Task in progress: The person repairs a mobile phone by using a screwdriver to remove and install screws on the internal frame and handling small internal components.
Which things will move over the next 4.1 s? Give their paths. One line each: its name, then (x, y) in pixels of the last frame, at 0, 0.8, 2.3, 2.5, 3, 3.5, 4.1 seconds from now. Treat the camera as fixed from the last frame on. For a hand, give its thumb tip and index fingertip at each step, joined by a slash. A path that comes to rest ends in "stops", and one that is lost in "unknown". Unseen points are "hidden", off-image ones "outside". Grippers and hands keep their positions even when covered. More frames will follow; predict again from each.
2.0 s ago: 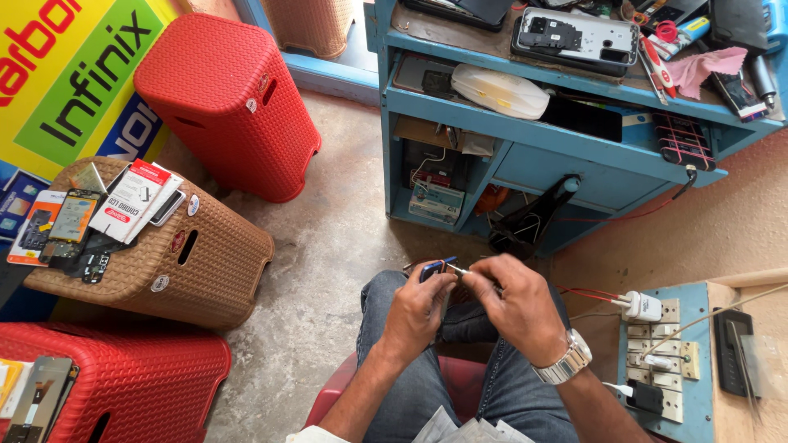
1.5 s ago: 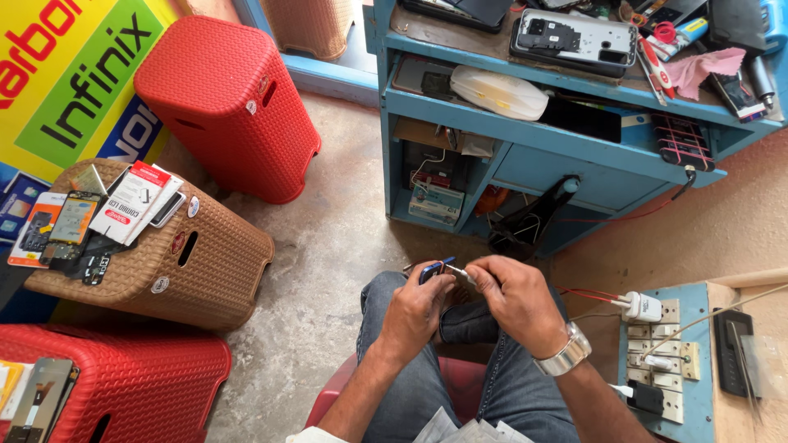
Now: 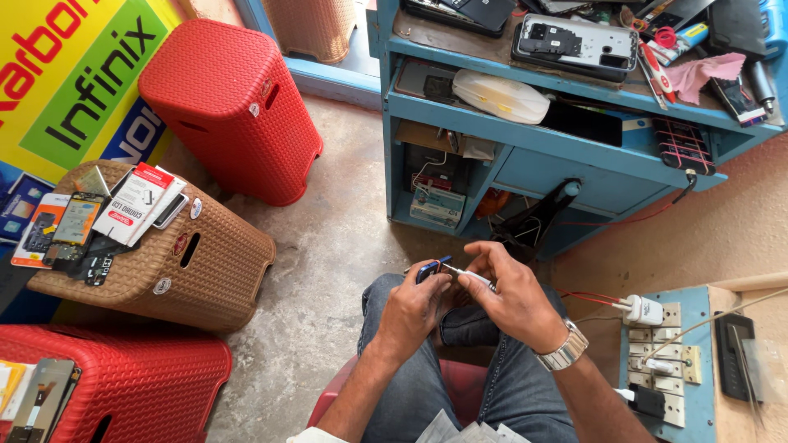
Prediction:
opened phone with rubber band: (433, 299) (434, 315) (433, 316) (433, 317) (433, 317) (434, 318) (445, 357)
left hand: (447, 286)/(448, 275) (431, 275)/(439, 272) (432, 276)/(441, 276) (431, 275)/(442, 276) (430, 273)/(441, 276) (429, 273)/(440, 275) (450, 319)/(456, 319)
right hand: (465, 274)/(470, 251) (462, 298)/(462, 278) (461, 298)/(461, 280) (460, 298)/(460, 280) (458, 297)/(459, 277) (457, 297)/(458, 276) (481, 296)/(476, 277)

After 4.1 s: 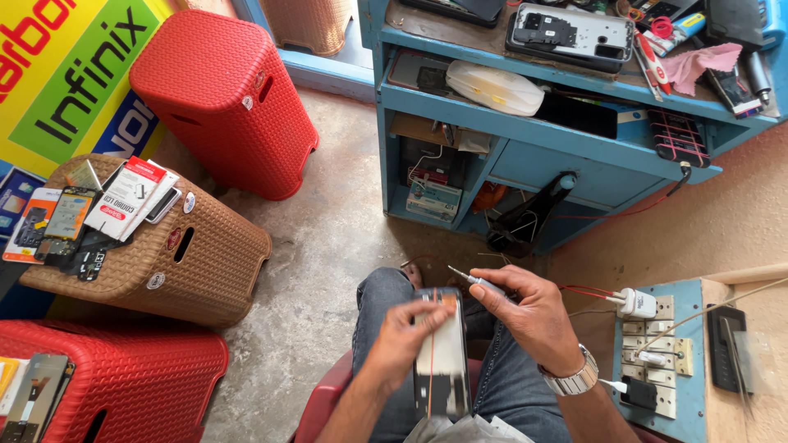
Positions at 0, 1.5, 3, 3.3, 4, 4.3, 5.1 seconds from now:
opened phone with rubber band: (441, 354) (434, 340) (437, 340) (436, 339) (436, 337) (431, 327) (426, 316)
small silver screwdriver: (483, 284) (473, 278) (481, 317) (475, 317) (472, 316) (454, 310) (453, 309)
left hand: (445, 316)/(452, 316) (436, 329)/(438, 326) (437, 326)/(439, 319) (437, 328)/(437, 320) (438, 329)/(437, 318) (437, 328)/(436, 317) (431, 326)/(430, 314)
right hand: (476, 293)/(472, 274) (467, 290)/(465, 274) (471, 328)/(480, 310) (465, 326)/(472, 305) (461, 327)/(468, 305) (455, 313)/(465, 304) (454, 307)/(457, 290)

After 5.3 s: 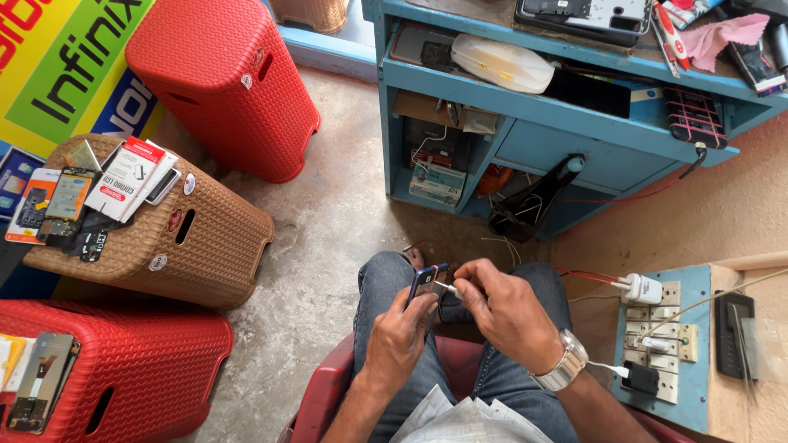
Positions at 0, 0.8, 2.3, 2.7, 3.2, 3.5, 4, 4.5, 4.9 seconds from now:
opened phone with rubber band: (428, 298) (427, 297) (435, 289) (434, 290) (425, 282) (404, 270) (389, 263) stops
small silver screwdriver: (457, 290) (457, 290) (472, 275) (473, 277) (481, 277) (469, 299) (440, 312) stops
left hand: (434, 307)/(433, 295) (432, 307)/(432, 295) (422, 258)/(442, 261) (422, 261)/(441, 263) (409, 257)/(429, 252) (407, 254)/(408, 238) (391, 249)/(393, 234) (394, 251)/(396, 236) (399, 255)/(401, 239)
right hand: (456, 290)/(460, 271) (454, 287)/(456, 268) (461, 281)/(461, 264) (459, 284)/(458, 266) (475, 283)/(476, 266) (465, 311)/(464, 294) (439, 328)/(438, 312) (434, 328)/(434, 311) (432, 328)/(435, 309)

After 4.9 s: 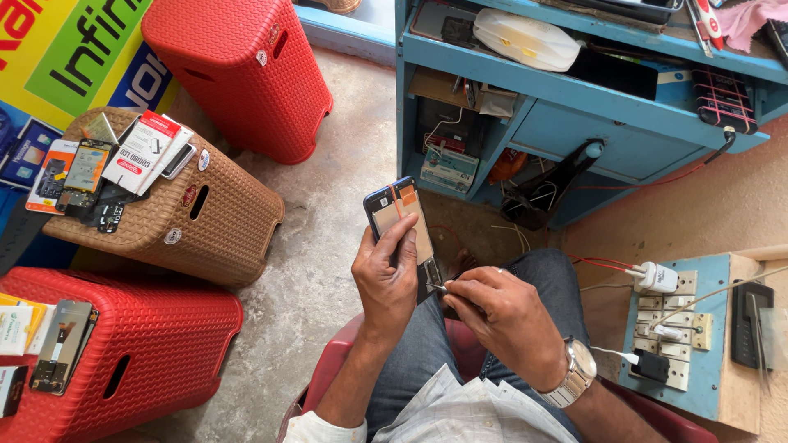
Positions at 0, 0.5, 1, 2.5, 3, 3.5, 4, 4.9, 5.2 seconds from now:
opened phone with rubber band: (406, 239) (406, 237) (410, 241) (389, 229) (362, 219) (372, 231) (386, 252) stops
small silver screwdriver: (453, 293) (457, 292) (446, 291) (504, 205) (695, 2) hidden hidden (693, 5) (693, 5)
left hand: (414, 232)/(417, 216) (411, 236)/(414, 219) (410, 239)/(415, 219) (382, 208)/(375, 186) (345, 198)/(308, 178) (357, 211)/(344, 194) (373, 228)/(356, 214) (368, 233)/(350, 217) (369, 232)/(350, 218)
right hand: (446, 306)/(448, 288) (445, 302)/(451, 284) (442, 295)/(449, 282) (512, 220)/(509, 207) (688, 19)/(708, 7) outside outside outside outside

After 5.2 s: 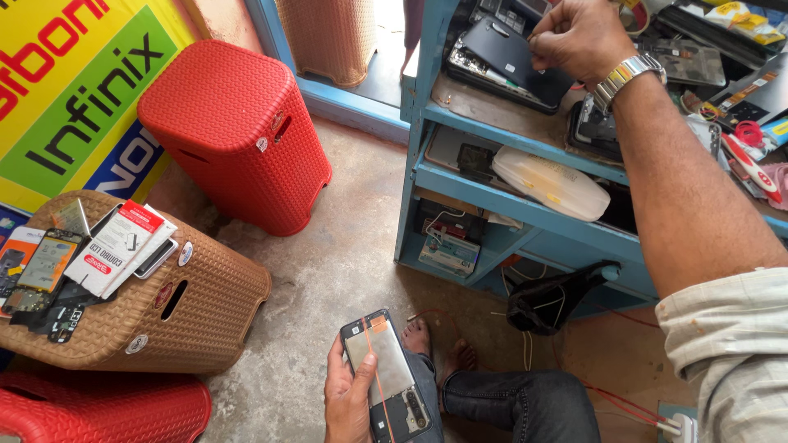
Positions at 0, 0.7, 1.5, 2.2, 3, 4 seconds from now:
opened phone with rubber band: (388, 377) (388, 383) (386, 366) (389, 371) (391, 368) (430, 422)
small black phone component: hidden hidden hidden hidden (524, 62) (604, 114)
left hand: (371, 356)/(350, 331) (373, 360)/(352, 331) (366, 349)/(355, 315) (369, 350)/(358, 315) (372, 350)/(362, 316) (429, 390)/(436, 357)
right hand: (533, 40)/(535, 40) (511, 70)/(514, 62) unknown

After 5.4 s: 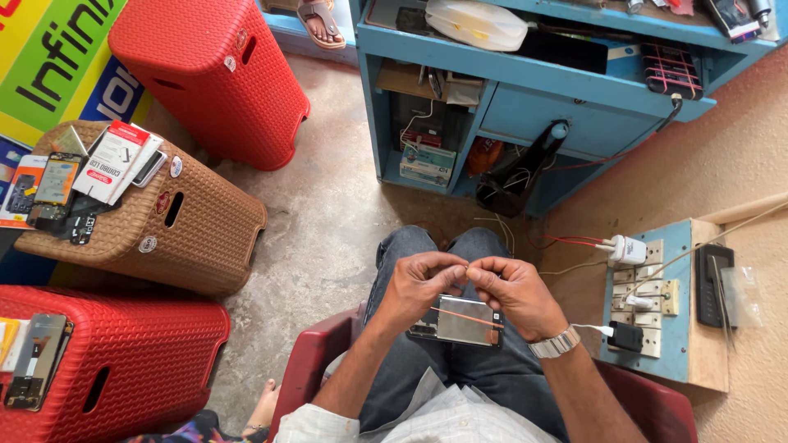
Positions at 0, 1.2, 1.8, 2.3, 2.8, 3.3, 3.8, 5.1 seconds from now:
small black phone component: (467, 267) (470, 289) (452, 268) (473, 273) (457, 277) (457, 278) (467, 265) (471, 263)
left hand: (460, 267)/(468, 264) (419, 275)/(436, 275) (431, 266)/(433, 273) (428, 266)/(430, 275) (438, 276)/(444, 282) (439, 279)/(444, 284) (416, 265)/(422, 242) (438, 279)/(438, 265)
right hand: (475, 270)/(466, 273) (475, 270)/(458, 269) (483, 280)/(471, 266) (484, 273)/(472, 271) (474, 275)/(463, 275) (469, 277)/(458, 268) (484, 266)/(476, 256) (486, 263)/(477, 255)

